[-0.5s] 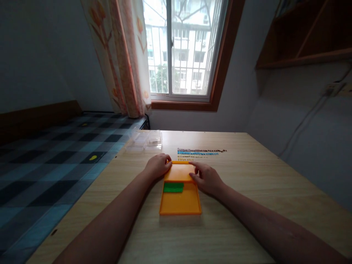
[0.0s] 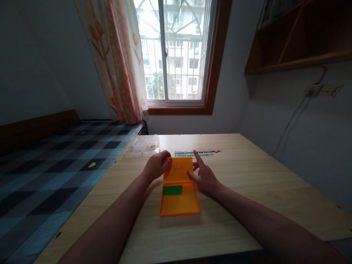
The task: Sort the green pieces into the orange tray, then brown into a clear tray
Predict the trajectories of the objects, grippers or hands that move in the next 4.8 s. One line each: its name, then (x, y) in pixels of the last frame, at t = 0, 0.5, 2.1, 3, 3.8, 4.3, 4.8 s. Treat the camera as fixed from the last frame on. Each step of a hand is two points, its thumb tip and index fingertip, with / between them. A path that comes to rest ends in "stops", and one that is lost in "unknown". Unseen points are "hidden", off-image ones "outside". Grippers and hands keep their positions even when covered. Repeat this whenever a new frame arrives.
orange hinged plastic case: (179, 187) (179, 195) (219, 185) (252, 154) (247, 148) stops
left hand: (170, 159)/(170, 161) (148, 146)/(156, 152) (149, 147)/(155, 155) (159, 150)/(161, 159) (161, 152)/(163, 162) (160, 157)/(159, 151) (162, 157)/(156, 150)
right hand: (190, 173)/(194, 151) (193, 179)/(186, 167) (232, 198)/(224, 189) (259, 160)/(256, 154) (254, 153)/(255, 144) (229, 170)/(227, 155) (203, 171)/(198, 156)

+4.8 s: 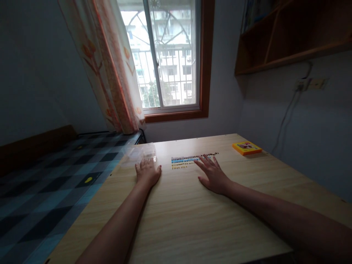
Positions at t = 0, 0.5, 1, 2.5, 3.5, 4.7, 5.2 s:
clear hinged plastic tray: (149, 161) (155, 174) (158, 179) (179, 195) (185, 193) (189, 189) (189, 189)
small brown stick piece: (172, 158) (172, 158) (172, 158) (172, 158) (172, 158) hidden (175, 167)
left hand: (159, 166)/(152, 159) (161, 170)/(160, 172) (149, 156)/(151, 160) (164, 164)/(165, 170) (164, 168)/(164, 164) (165, 161)/(165, 161) (176, 170)/(175, 169)
right hand: (201, 177)/(194, 162) (205, 168)/(200, 154) (205, 169)/(198, 167) (196, 208)/(194, 202) (196, 200)/(186, 191) (200, 200)/(197, 200) (200, 197)/(198, 199)

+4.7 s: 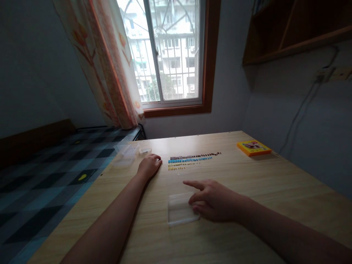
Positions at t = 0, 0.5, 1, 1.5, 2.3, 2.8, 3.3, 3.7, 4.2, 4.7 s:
clear hinged plastic tray: (183, 200) (183, 200) (183, 200) (183, 200) (184, 208) (185, 211) (185, 212) (186, 213) (185, 214) (186, 211)
small brown stick piece: hidden (168, 172) (176, 199) (177, 207) (177, 207) (179, 215) (172, 215) (173, 215) (174, 212) (175, 208)
left hand: (161, 161)/(161, 161) (170, 174)/(170, 173) (178, 205)/(180, 201) (178, 213)/(179, 184) (185, 232)/(188, 190) (185, 237)/(188, 194) (186, 238)/(190, 194) (185, 237)/(188, 193) (187, 241)/(186, 192) (185, 231)/(186, 188)
right hand: (197, 210)/(194, 210) (198, 206)/(195, 208) (198, 207)/(195, 208) (201, 206)/(201, 210) (206, 214)/(195, 221) (197, 221)/(189, 224) (186, 217)/(187, 221) (187, 217)/(188, 221) (188, 218)/(189, 220) (187, 214)/(189, 218)

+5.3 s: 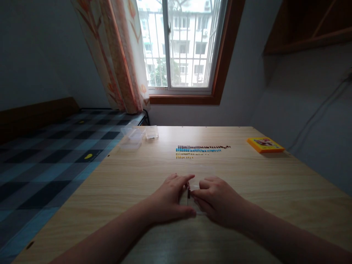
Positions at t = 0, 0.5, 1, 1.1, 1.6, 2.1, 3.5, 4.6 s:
small brown stick piece: hidden hidden hidden hidden hidden (178, 147) (178, 147) (176, 139)
right hand: (197, 199)/(201, 205) (196, 199)/(200, 205) (196, 198)/(201, 205) (196, 198)/(201, 205) (196, 200)/(200, 206) (196, 199)/(201, 205) (177, 144)/(178, 142) (178, 139)/(178, 139)

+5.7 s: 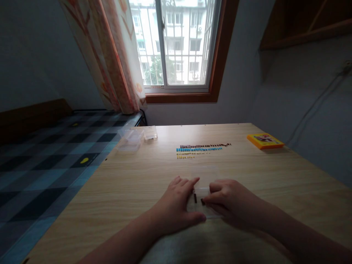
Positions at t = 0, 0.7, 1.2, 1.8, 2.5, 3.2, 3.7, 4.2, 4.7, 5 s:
small brown stick piece: (202, 202) (197, 195) stops
small brown stick piece: hidden hidden hidden (181, 147) (181, 147) (180, 145) (180, 146) (190, 134) (210, 198) (209, 202)
right hand: (208, 205)/(213, 213) (205, 199)/(203, 205) (204, 200)/(207, 207) (204, 200)/(208, 207) (192, 144)/(191, 145) (179, 142)/(180, 138) (178, 142)/(178, 138) (191, 134)/(190, 134) (213, 201)/(211, 205) (211, 204)/(218, 211)

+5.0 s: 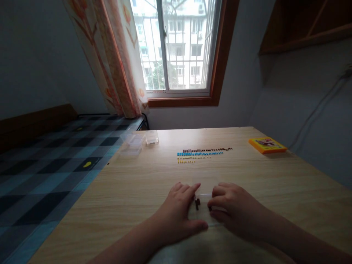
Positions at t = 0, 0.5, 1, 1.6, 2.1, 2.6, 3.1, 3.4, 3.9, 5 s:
small brown stick piece: (210, 208) (206, 204) (202, 202) stops
small brown stick piece: hidden hidden hidden hidden (183, 152) (183, 152) (183, 152) (182, 152) (181, 151) (209, 211)
right hand: (213, 211)/(219, 218) (213, 207)/(215, 216) (209, 204)/(211, 213) (208, 205)/(205, 210) (207, 204)/(206, 209) (203, 158)/(201, 160) (181, 148)/(183, 147) (182, 150)/(184, 149) (182, 149)/(183, 147) (214, 209)/(212, 214)

